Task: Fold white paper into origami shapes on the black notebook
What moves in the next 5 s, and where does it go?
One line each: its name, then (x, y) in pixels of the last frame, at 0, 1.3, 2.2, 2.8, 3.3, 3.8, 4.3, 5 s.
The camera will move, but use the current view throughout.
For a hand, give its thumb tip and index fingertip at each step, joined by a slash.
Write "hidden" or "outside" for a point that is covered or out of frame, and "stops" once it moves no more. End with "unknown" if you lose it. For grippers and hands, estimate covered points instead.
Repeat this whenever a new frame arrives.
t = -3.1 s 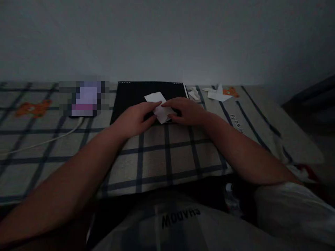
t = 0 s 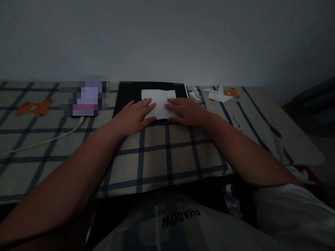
white square paper sheet: (159, 104) (160, 111) (161, 112) (162, 115) (162, 117) (163, 117) (163, 117) (161, 105)
left hand: (154, 117)/(155, 105) (157, 120)/(159, 104) (153, 114)/(157, 107) (154, 114)/(154, 114) (152, 116)/(153, 116) (153, 117)/(153, 117) (154, 115)/(155, 115) (162, 125)/(165, 113)
right hand: (169, 119)/(164, 107) (167, 120)/(162, 105) (169, 115)/(163, 106) (170, 114)/(168, 115) (171, 114)/(169, 115) (172, 114)/(170, 115) (171, 112)/(171, 114) (171, 106)/(169, 103)

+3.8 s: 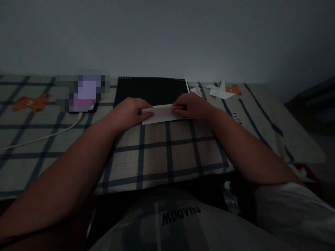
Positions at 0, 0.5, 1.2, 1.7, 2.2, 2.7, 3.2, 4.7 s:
white square paper sheet: (163, 114) (163, 114) (161, 101) (161, 99) (161, 102) (161, 103) (162, 104) (163, 113)
left hand: (153, 113)/(153, 114) (154, 111)/(155, 112) (162, 122)/(165, 110) (159, 114)/(158, 106) (154, 114)/(158, 105) (156, 123)/(158, 109) (154, 115)/(156, 117) (156, 114)/(155, 99)
right hand: (172, 111)/(170, 112) (171, 108)/(171, 111) (171, 102)/(169, 100) (173, 102)/(173, 98) (171, 111)/(167, 111) (170, 117)/(165, 109) (170, 123)/(167, 114) (169, 110)/(168, 110)

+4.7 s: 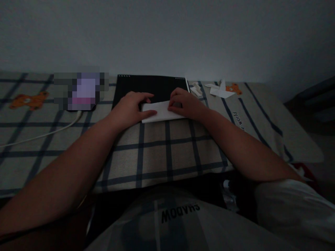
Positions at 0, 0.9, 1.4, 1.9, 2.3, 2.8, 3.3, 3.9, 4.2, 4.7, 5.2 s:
white square paper sheet: (163, 112) (158, 129) (161, 116) (163, 117) (163, 118) (161, 121) (160, 116) (162, 109) (159, 107) stops
left hand: (155, 113)/(154, 97) (159, 121)/(156, 122) (159, 113)/(156, 114) (161, 114)/(159, 116) (160, 114)/(157, 117) (161, 110)/(158, 113) (159, 104)/(156, 107) (157, 99)/(155, 102) (155, 97)/(153, 100) stops
right hand: (169, 109)/(167, 109) (161, 116)/(158, 107) (166, 97)/(168, 99) (165, 97)/(167, 98) (164, 96)/(168, 99) (162, 99)/(166, 101) (162, 94)/(166, 98) (160, 97)/(167, 98) (162, 95)/(171, 99) (164, 92)/(172, 97) (163, 91)/(169, 97)

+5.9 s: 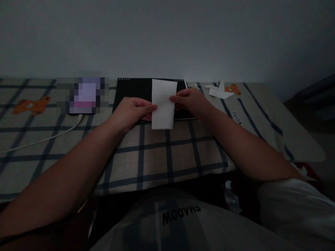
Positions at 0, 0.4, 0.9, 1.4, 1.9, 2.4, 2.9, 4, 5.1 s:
white square paper sheet: (164, 105) (161, 100) (161, 98) (160, 93) (159, 89) (156, 87) (155, 88) (163, 110) (163, 115)
left hand: (157, 107)/(154, 109) (153, 102)/(152, 103) (154, 102)/(154, 104) (153, 103)/(151, 104) (152, 101)/(151, 102) (150, 99)/(148, 101) (149, 100)/(147, 101) (151, 102)/(150, 100) (159, 106)/(156, 108)
right hand: (165, 98)/(171, 100) (162, 99)/(169, 101) (162, 101)/(170, 102) (162, 99)/(169, 101) (163, 102)/(169, 103) (163, 108)/(168, 106) (164, 110)/(169, 107) (168, 102)/(169, 100) (160, 104)/(162, 105)

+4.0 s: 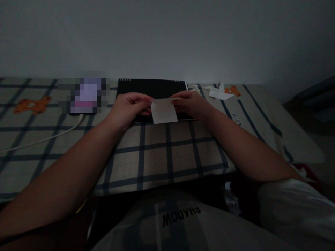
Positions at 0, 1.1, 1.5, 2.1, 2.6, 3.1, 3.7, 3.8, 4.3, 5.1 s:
white square paper sheet: (164, 111) (163, 115) (164, 123) (158, 115) (152, 108) (159, 116) (156, 111) (157, 111) (162, 107) (159, 109)
left hand: (152, 103)/(151, 101) (160, 107)/(156, 109) (162, 108)/(157, 112) (155, 100)/(149, 105) (146, 92)/(139, 97) (154, 102)/(150, 104) (149, 96)/(146, 99) (149, 97)/(147, 97) (164, 107)/(158, 100) (146, 108)/(145, 91)
right hand: (168, 102)/(170, 101) (161, 105)/(163, 106) (157, 110)/(162, 112) (163, 107)/(165, 108) (168, 101)/(174, 103) (163, 109)/(165, 110) (165, 105)/(168, 108) (165, 105)/(169, 107) (166, 100)/(171, 104) (177, 101)/(176, 101)

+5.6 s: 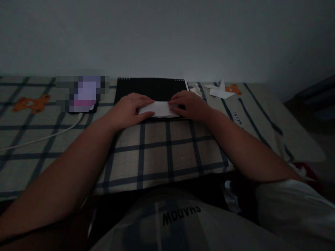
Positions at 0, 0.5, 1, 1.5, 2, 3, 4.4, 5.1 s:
white square paper sheet: (160, 109) (159, 109) (161, 111) (164, 100) (159, 101) (156, 106) (159, 102) (159, 98)
left hand: (154, 114)/(156, 107) (152, 115)/(155, 100) (153, 114)/(154, 94) (151, 110)/(141, 77) (151, 110)/(151, 103) (147, 101)/(146, 93) (156, 121)/(157, 119) (152, 108)/(153, 109)
right hand: (169, 109)/(166, 107) (168, 118)/(163, 101) (171, 106)/(166, 99) (178, 90)/(174, 89) (177, 101)/(170, 101) (165, 131)/(158, 116) (169, 120)/(165, 113) (170, 105)/(174, 110)

